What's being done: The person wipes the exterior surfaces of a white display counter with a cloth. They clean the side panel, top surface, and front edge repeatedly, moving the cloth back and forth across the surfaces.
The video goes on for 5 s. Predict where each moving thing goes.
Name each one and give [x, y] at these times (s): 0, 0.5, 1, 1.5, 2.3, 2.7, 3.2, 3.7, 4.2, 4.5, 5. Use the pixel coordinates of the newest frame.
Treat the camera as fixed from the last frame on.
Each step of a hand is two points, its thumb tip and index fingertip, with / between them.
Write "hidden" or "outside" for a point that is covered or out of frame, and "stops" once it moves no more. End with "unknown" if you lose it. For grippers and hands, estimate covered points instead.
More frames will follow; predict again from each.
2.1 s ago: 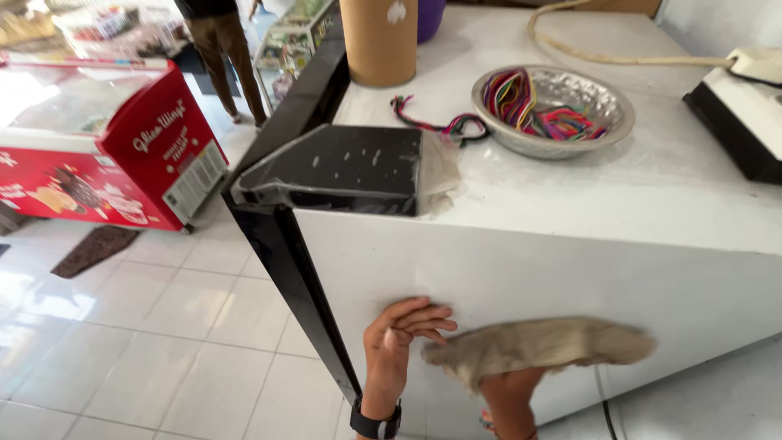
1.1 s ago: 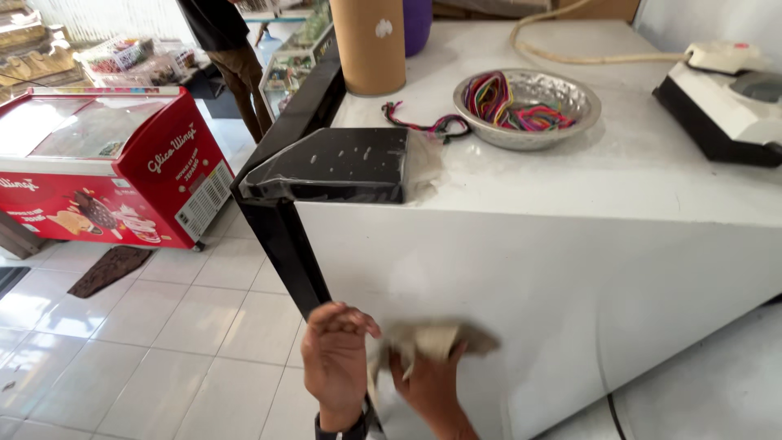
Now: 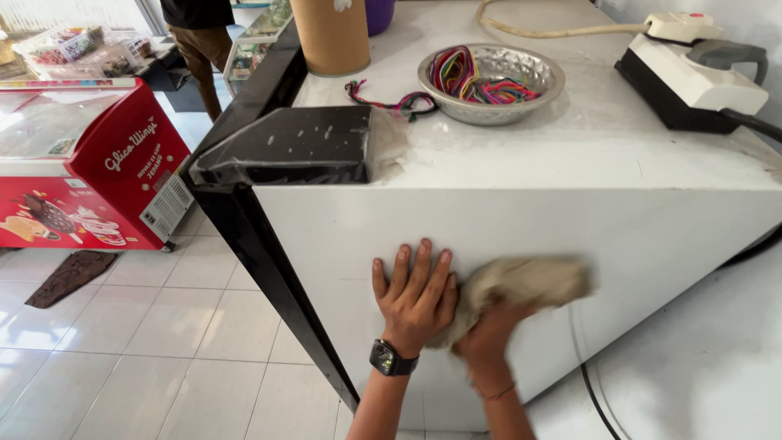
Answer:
beige cleaning cloth: [519, 287] [552, 259] [555, 271] [526, 353] [583, 302] [603, 324] [635, 341] [625, 346] [630, 345] [631, 352] [591, 346]
left hand: [447, 272]/[448, 249] [445, 276]/[448, 254] [459, 278]/[470, 256] [504, 335]/[528, 317] [526, 337]/[540, 313] [546, 345]/[561, 312] [543, 341]/[565, 319] [594, 317]/[594, 306] [585, 310]/[589, 307] [599, 312]/[596, 310] [608, 315]/[603, 305]
right hand: [451, 303]/[470, 281] [482, 290]/[495, 269] [514, 286]/[572, 258] [497, 336]/[538, 317] [531, 306]/[576, 288] [582, 329]/[590, 308] [576, 290]/[625, 268] [569, 287]/[648, 284] [559, 287]/[636, 286] [543, 298]/[632, 295] [549, 314]/[613, 316]

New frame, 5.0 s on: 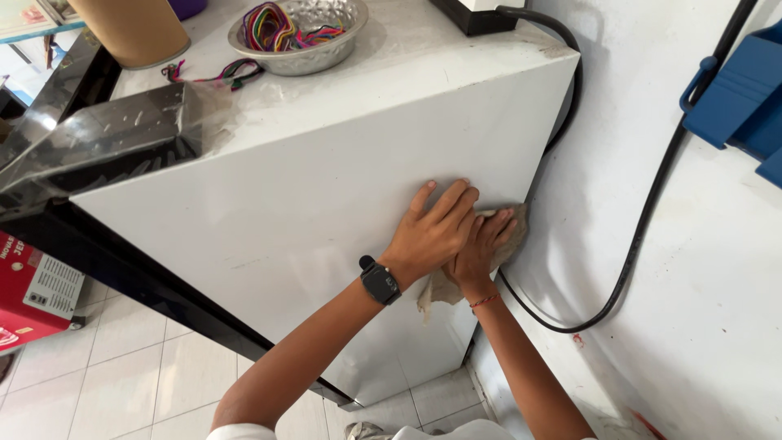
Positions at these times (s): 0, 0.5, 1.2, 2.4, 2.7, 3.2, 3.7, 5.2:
beige cleaning cloth: [479, 251] [497, 159] [463, 244] [493, 121] [459, 224] [504, 156] [480, 218] [462, 182]
left hand: [469, 215]/[464, 208] [418, 163]/[438, 129] [409, 167]/[430, 134] [425, 191]/[413, 147] [433, 205]/[421, 153] [442, 195]/[431, 147] [420, 185]/[432, 156] [376, 214]/[390, 181]
right hand: [442, 237]/[485, 217] [462, 121]/[511, 80] [436, 245]/[453, 210] [433, 135]/[470, 78] [393, 239]/[404, 201] [455, 159]/[497, 108] [419, 244]/[431, 198] [430, 179]/[468, 128]

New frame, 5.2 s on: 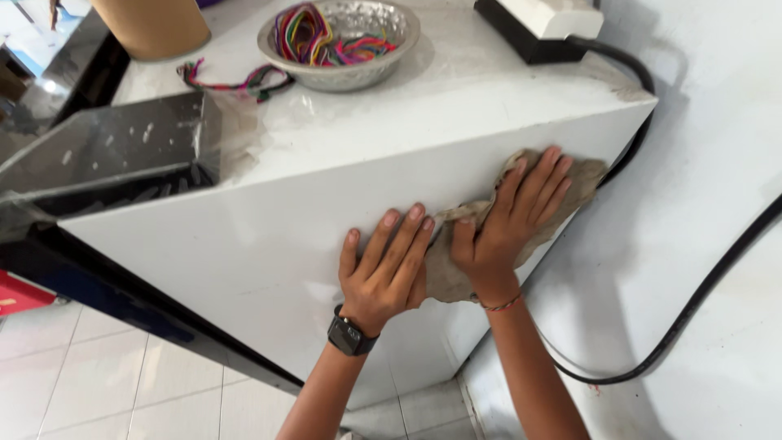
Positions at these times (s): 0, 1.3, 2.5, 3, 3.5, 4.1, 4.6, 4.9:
beige cleaning cloth: [507, 226] [501, 232] [472, 241] [393, 267] [278, 274] [292, 339] [252, 334] [227, 309]
left hand: [409, 251]/[429, 218] [398, 256]/[418, 225] [350, 256]/[302, 224] [341, 270]/[278, 234] [236, 292]/[151, 273] [189, 316]/[128, 294] [169, 332]/[134, 305] [170, 336]/[127, 307]
right hand: [471, 216]/[522, 170] [475, 196]/[535, 152] [486, 201]/[558, 184] [369, 255]/[416, 220] [260, 259]/[294, 226] [304, 306]/[355, 289] [225, 330]/[247, 307] [219, 296]/[257, 268]

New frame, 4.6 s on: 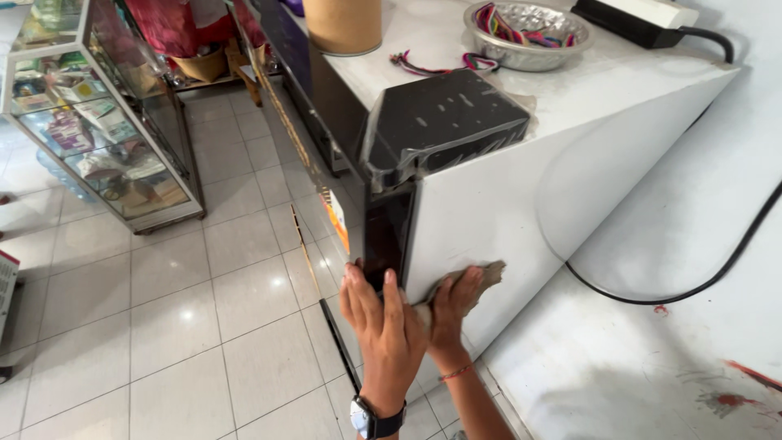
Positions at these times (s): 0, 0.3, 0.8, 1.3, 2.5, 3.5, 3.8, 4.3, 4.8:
beige cleaning cloth: [455, 293] [473, 260] [486, 256] [540, 200] [667, 140] [609, 145] [550, 160] [493, 228] [534, 230]
left hand: [398, 300]/[389, 271] [408, 300]/[394, 270] [445, 280]/[430, 251] [474, 250]/[461, 224] [603, 199]/[593, 172] [487, 223]/[472, 201] [441, 249]/[426, 227] [438, 270]/[424, 248] [486, 259]/[474, 237]
right hand: [414, 300]/[450, 268] [458, 251]/[501, 217] [442, 273]/[482, 234] [493, 230]/[538, 181] [628, 154]/[676, 112] [584, 135]/[640, 76] [500, 166]/[556, 107] [429, 262]/[454, 212] [487, 251]/[521, 211]

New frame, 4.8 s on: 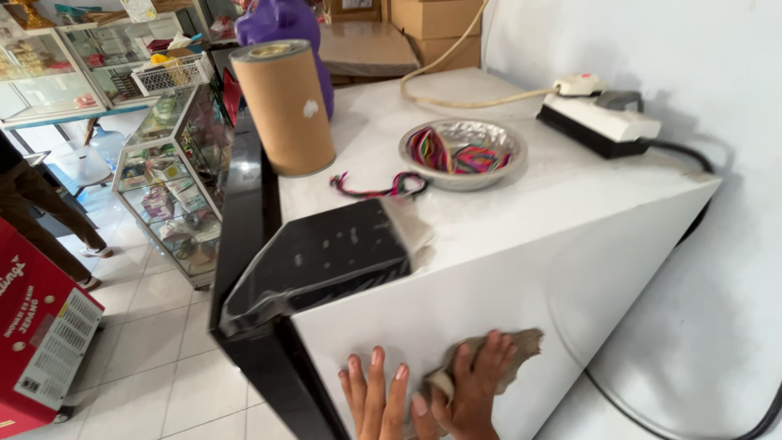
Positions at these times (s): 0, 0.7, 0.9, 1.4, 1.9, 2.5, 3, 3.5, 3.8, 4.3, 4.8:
beige cleaning cloth: [483, 364] [516, 334] [546, 339] [578, 303] [604, 318] [592, 333] [531, 344] [441, 378] [461, 340] [536, 321] [584, 326]
left hand: [416, 396]/[402, 369] [454, 369]/[435, 346] [461, 364]/[442, 341] [512, 363]/[480, 329] [555, 354]/[518, 320] [528, 348]/[491, 318] [460, 373]/[434, 340] [458, 422]/[442, 386] [477, 439]/[445, 403] [476, 411]/[458, 376] [527, 382]/[507, 345]
right hand: [432, 381]/[465, 340] [466, 340]/[494, 304] [502, 348]/[534, 308] [516, 332]/[545, 283] [563, 333]/[599, 293] [555, 335]/[589, 302] [501, 330]/[534, 299] [409, 376]/[427, 336] [435, 359]/[468, 309] [537, 299]/[583, 269] [578, 306]/[613, 273]

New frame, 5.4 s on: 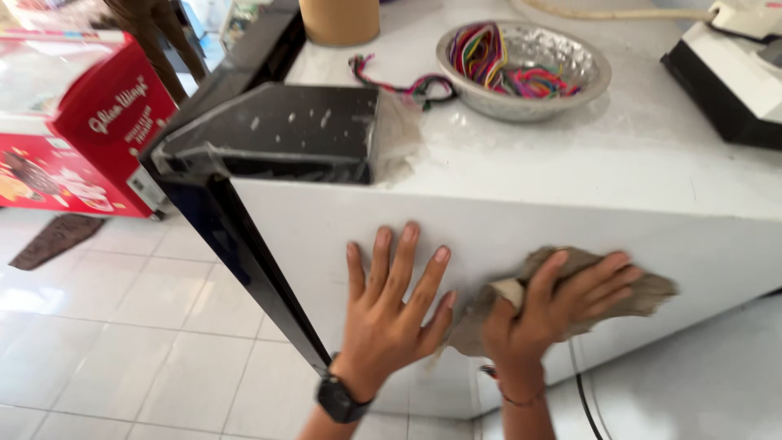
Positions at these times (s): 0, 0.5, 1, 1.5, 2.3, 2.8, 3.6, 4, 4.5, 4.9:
beige cleaning cloth: [556, 299] [691, 224] [743, 209] [716, 207] [630, 204] [595, 183] [583, 158] [641, 141] [679, 123] [628, 151]
metal bowl of colorful strings: [523, 70] [523, 70] [523, 70] [516, 2] [462, 15] stops
left hand: [448, 292]/[444, 250] [551, 221]/[571, 174] [613, 146]/[617, 90] [549, 99]/[501, 65] [479, 93]/[467, 69] [419, 93]/[376, 83] [464, 97]/[466, 62] [522, 124]/[538, 49] [543, 129]/[542, 101] [517, 77]/[499, 73]
right hand: [511, 282]/[565, 246] [614, 184]/[633, 136] [648, 176]/[679, 153] [655, 141]/[647, 103] [559, 122]/[558, 76] [518, 164]/[513, 106] [524, 124]/[523, 72] [568, 142]/[560, 79] [592, 149]/[582, 77] [555, 104]/[554, 57]

